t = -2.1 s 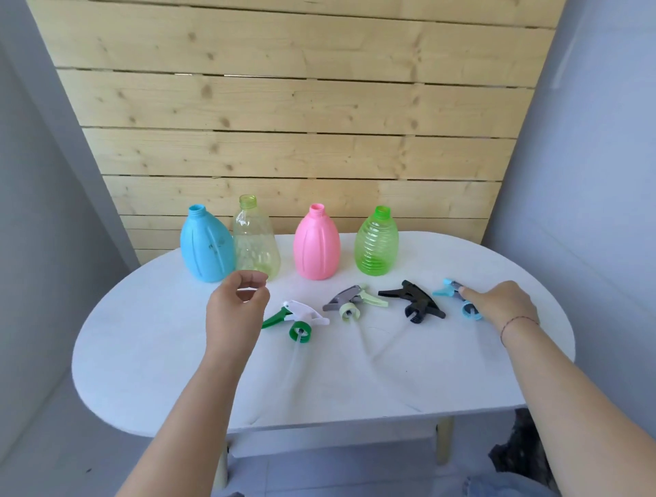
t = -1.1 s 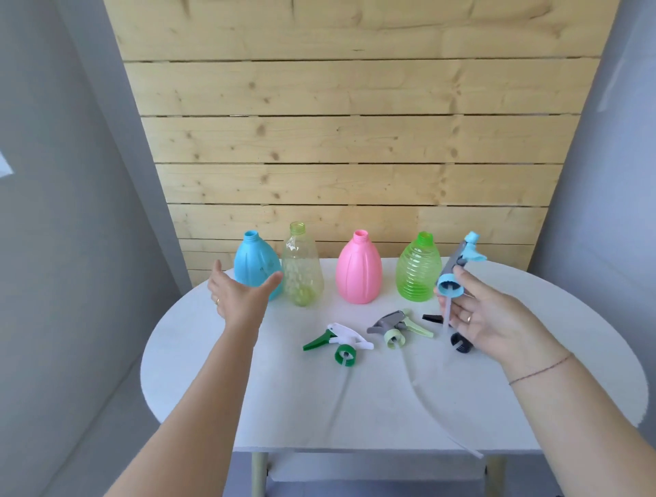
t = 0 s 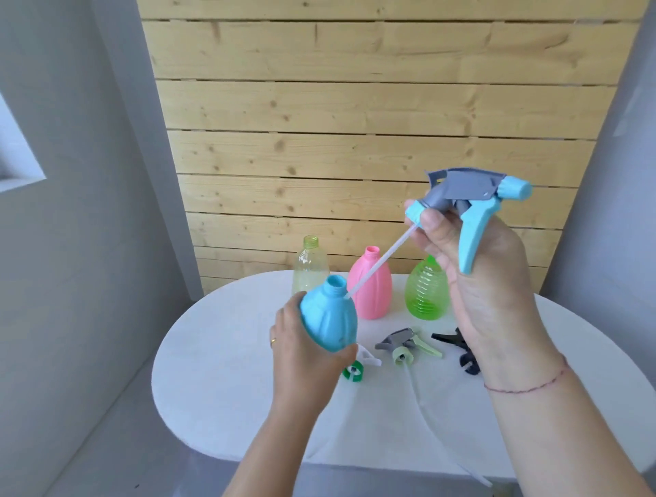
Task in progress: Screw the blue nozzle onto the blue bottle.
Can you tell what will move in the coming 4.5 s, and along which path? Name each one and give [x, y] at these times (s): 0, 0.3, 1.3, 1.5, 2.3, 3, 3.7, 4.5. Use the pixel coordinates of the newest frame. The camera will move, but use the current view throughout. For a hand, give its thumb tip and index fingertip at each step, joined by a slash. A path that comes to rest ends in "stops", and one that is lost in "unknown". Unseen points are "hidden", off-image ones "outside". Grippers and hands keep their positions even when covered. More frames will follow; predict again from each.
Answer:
blue bottle: [329, 314] [358, 332] [408, 369] [402, 355] [397, 350] [403, 340] [416, 344] [250, 290]
blue and gray spray nozzle: [463, 195] [484, 188] [399, 275] [386, 266] [390, 254] [421, 256] [439, 251] [254, 231]
left hand: [354, 345]/[309, 291] [389, 364]/[343, 304] [424, 384]/[414, 325] [429, 374]/[406, 317] [423, 369]/[396, 305] [437, 367]/[393, 296] [443, 394]/[408, 318] [264, 317]/[245, 275]
right hand: [425, 215]/[426, 208] [438, 212]/[439, 206] [395, 300]/[392, 276] [386, 294]/[382, 275] [408, 285]/[382, 276] [401, 279]/[390, 283] [427, 267]/[409, 280] [250, 304]/[274, 274]

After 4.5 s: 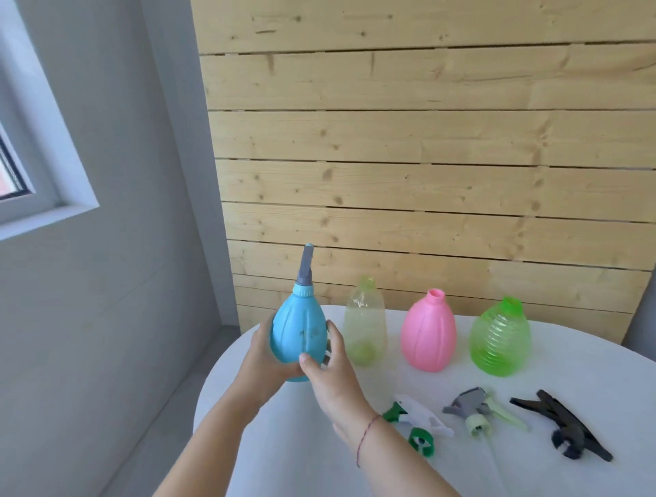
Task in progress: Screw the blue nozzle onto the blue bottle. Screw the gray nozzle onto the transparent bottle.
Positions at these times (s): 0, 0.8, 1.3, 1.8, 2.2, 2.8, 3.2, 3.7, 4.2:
transparent pale green bottle: [365, 324] [365, 324] [365, 324] [365, 324] [365, 324] [365, 324] [364, 316] [381, 360] [387, 360]
blue and gray spray nozzle: [305, 268] [290, 269] stops
gray and pale green spray nozzle: [474, 407] [474, 407] [474, 407] [468, 401] [481, 382] [505, 326] [492, 313] [649, 234] [608, 238]
left hand: [315, 367]/[293, 315] [284, 361]/[249, 332] [396, 404]/[409, 390] [394, 412]/[406, 400] [386, 401]/[398, 388] [401, 334]/[336, 300] [388, 332]/[347, 306] [385, 396]/[363, 336] [397, 398]/[370, 334]
right hand: [301, 352]/[325, 315] [304, 374]/[309, 352] [546, 404]/[539, 407] [453, 408]/[467, 424] [473, 387]/[488, 400] [501, 341]/[494, 337] [497, 329]/[480, 321] [635, 259]/[652, 259] [613, 274]/[591, 258]

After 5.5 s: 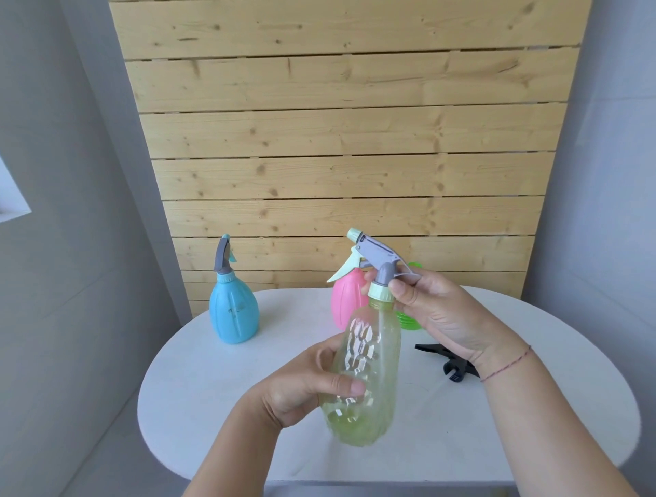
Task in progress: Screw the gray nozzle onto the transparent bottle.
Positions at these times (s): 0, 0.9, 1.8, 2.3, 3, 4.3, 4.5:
transparent pale green bottle: [366, 373] [365, 319] [378, 357] [375, 371] [375, 323] [378, 334] [374, 332]
gray and pale green spray nozzle: [375, 257] [387, 240] [410, 253] [405, 263] [409, 255] [397, 248] [391, 249]
left hand: [369, 392]/[383, 349] [390, 346]/[347, 302] [395, 379]/[385, 323] [386, 386]/[396, 350] [399, 348]/[346, 294] [410, 369]/[370, 316] [400, 365]/[362, 316]
right hand: [388, 282]/[363, 276] [370, 281]/[383, 271] [403, 273]/[378, 260] [402, 280]/[377, 280] [380, 270]/[376, 277] [381, 273]/[376, 270] [375, 277]/[372, 274]

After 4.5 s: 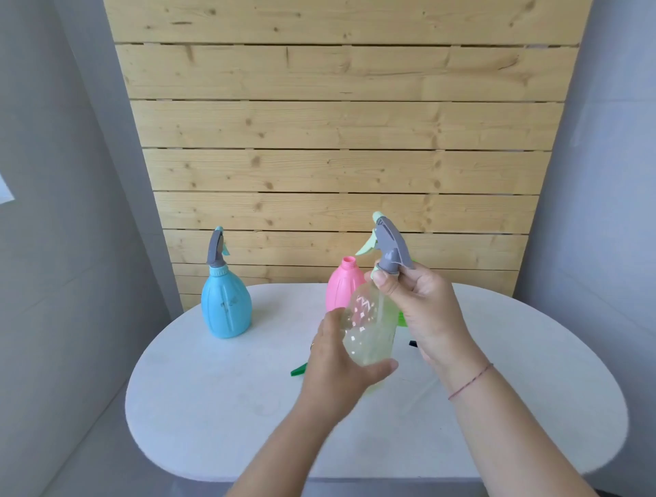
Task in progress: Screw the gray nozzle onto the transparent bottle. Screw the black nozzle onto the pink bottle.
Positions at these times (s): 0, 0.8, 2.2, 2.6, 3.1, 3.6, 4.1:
transparent pale green bottle: [370, 328] [378, 340] [279, 287] [278, 294] stops
gray and pale green spray nozzle: [390, 244] [378, 243] [273, 236] stops
black spray nozzle: [415, 345] [415, 345] [415, 345] [415, 345] [415, 345] [435, 342] [437, 345]
left hand: [396, 361]/[357, 312] [409, 363]/[373, 319] [298, 303]/[270, 286] [299, 321]/[272, 311] [335, 326]/[299, 301] [375, 309]/[324, 276] [373, 308]/[331, 285]
right hand: [372, 272]/[369, 270] [376, 265]/[358, 269] [282, 298]/[293, 284] [289, 303]/[306, 292] [437, 342]/[447, 354] [436, 356]/[445, 353] [441, 360]/[451, 363]

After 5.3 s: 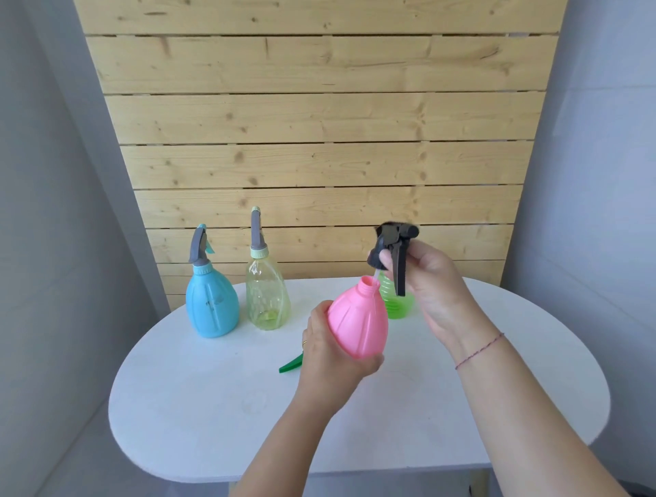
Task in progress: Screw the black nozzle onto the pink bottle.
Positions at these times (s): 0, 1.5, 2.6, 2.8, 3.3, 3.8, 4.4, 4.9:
pink bottle: [359, 320] [369, 334] [381, 333] [380, 332] [344, 316] [328, 292] [319, 292] [319, 294]
black spray nozzle: [394, 246] [357, 249] [367, 244] [367, 243] [332, 241] [326, 232] [316, 242] [316, 242]
left hand: [384, 357]/[341, 302] [395, 354]/[358, 309] [409, 361]/[371, 307] [410, 358]/[367, 304] [367, 342]/[337, 294] [345, 311]/[311, 280] [315, 298]/[300, 287] [318, 330]/[294, 312]
right hand: [379, 254]/[373, 250] [370, 257]/[361, 275] [374, 264]/[365, 262] [372, 263]/[365, 260] [347, 319]/[348, 279] [317, 292]/[338, 263] [305, 295]/[330, 267] [318, 305]/[346, 288]

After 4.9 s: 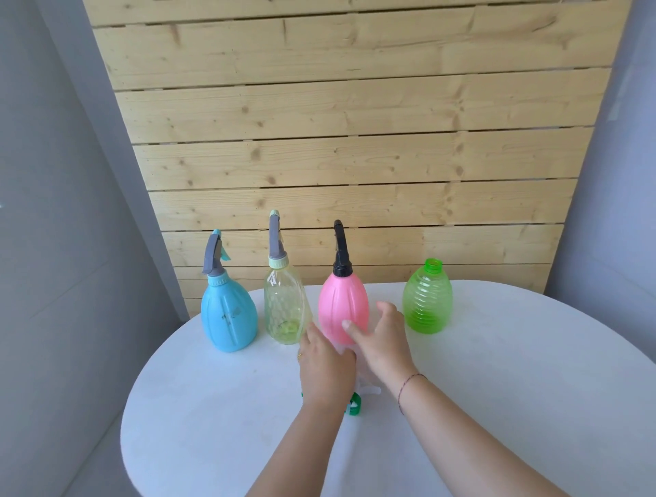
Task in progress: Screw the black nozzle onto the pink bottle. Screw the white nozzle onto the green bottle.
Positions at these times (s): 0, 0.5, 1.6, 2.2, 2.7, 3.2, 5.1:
green ribbed bottle: [427, 298] [427, 298] [440, 295] [434, 336] [374, 357] [394, 385] [407, 440]
white and green spray nozzle: [360, 395] [353, 410] [594, 299] outside [566, 224] [441, 323] [476, 332]
left hand: [345, 349]/[317, 326] [352, 394]/[332, 385] [469, 305]/[408, 261] [443, 368]/[406, 312] [387, 387]/[348, 322] [414, 413]/[394, 337] [397, 407]/[431, 387]
right hand: [344, 320]/[374, 299] [389, 385]/[394, 388] [492, 304]/[502, 330] [583, 219]/[567, 243] [480, 222]/[468, 235] [406, 313]/[386, 301] [427, 321]/[392, 316]

